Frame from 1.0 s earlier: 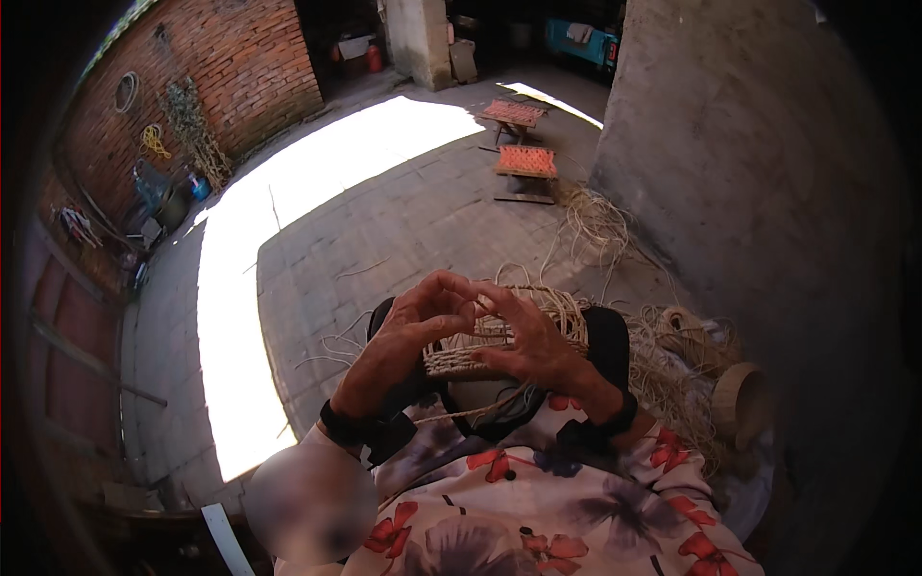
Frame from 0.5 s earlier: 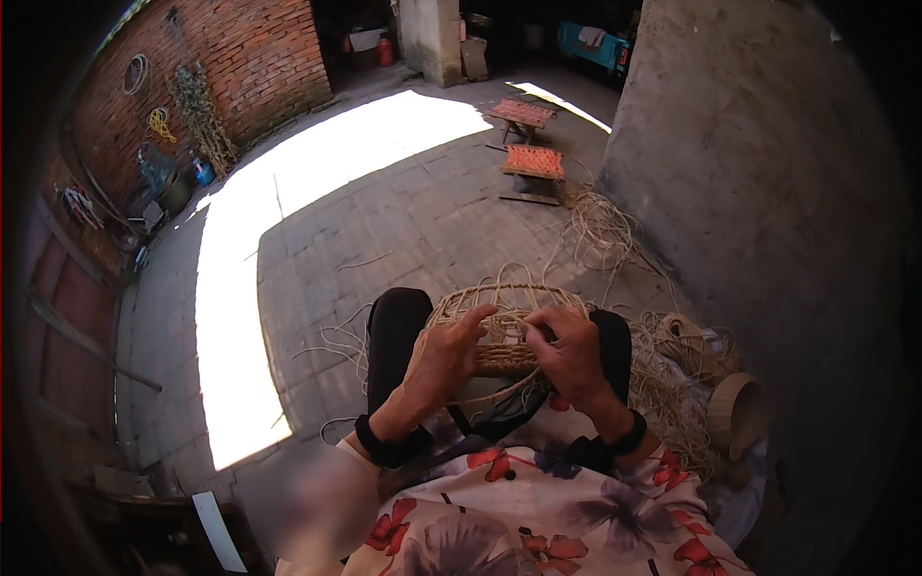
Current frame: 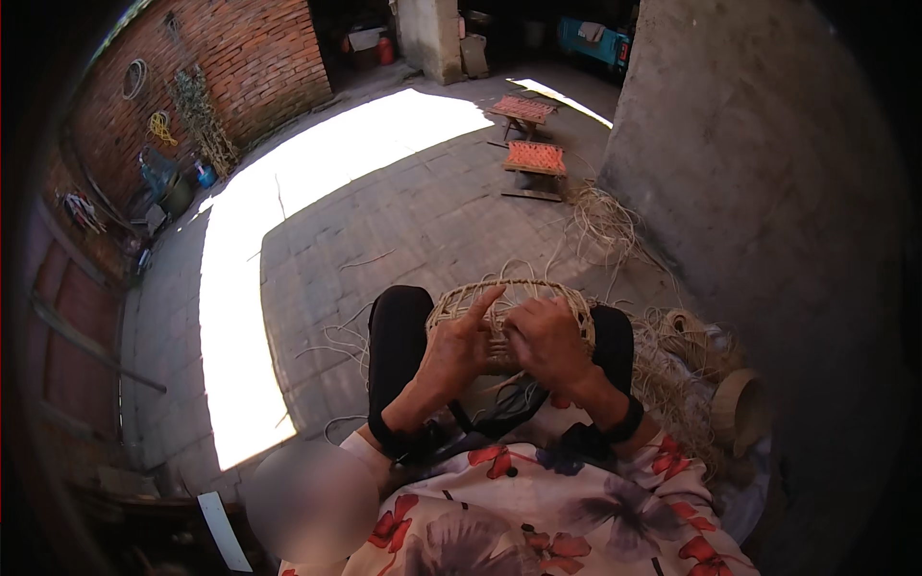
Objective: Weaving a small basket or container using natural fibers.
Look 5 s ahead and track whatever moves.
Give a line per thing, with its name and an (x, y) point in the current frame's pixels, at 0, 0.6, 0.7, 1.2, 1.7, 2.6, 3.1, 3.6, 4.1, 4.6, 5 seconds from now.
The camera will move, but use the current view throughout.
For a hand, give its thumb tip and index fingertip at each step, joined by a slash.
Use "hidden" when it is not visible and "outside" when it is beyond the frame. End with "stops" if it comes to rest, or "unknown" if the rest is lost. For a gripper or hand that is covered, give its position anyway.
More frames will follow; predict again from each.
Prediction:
long tan fiber strand: (507, 380) (549, 359) (567, 355) (634, 362) (595, 331) (675, 336) (609, 330) (394, 343) (589, 328) (597, 349) (607, 330)
left hand: (484, 338)/(498, 285) (461, 341)/(478, 309) (459, 338)/(469, 302) (434, 321)/(439, 306) (467, 341)/(470, 335) (454, 353)/(447, 347) (414, 339)/(407, 327) (318, 355)/(317, 358) (441, 345)/(436, 341) (350, 343)/(347, 330) (376, 342)/(370, 343)
right hand: (509, 330)/(513, 323) (553, 373)/(530, 394) (579, 368)/(568, 386) (721, 340)/(731, 325) (611, 349)/(584, 329) (811, 266)/(791, 255) (668, 311)/(650, 307) (644, 319)/(606, 303) (646, 320)/(616, 308) (679, 301)/(666, 317) (677, 304)/(662, 321)

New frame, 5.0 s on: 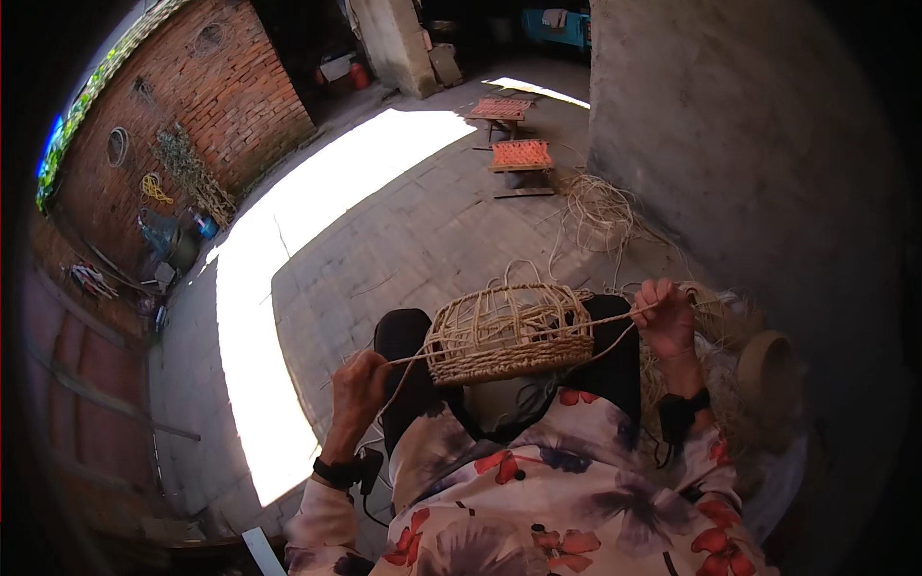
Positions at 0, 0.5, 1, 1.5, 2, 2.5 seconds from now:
long tan fiber strand: (602, 321) (596, 324) (385, 360) hidden hidden hidden
left hand: (380, 368)/(375, 370) (406, 368)/(401, 356) (289, 383)/(284, 389) (458, 342)/(453, 336) (492, 355)/(489, 347) (478, 356)/(477, 349)
right hand: (674, 281)/(661, 301) (647, 287)/(636, 304) (666, 294)/(653, 303) (554, 330)/(546, 316) (546, 347)/(526, 337) (584, 333)/(569, 325)

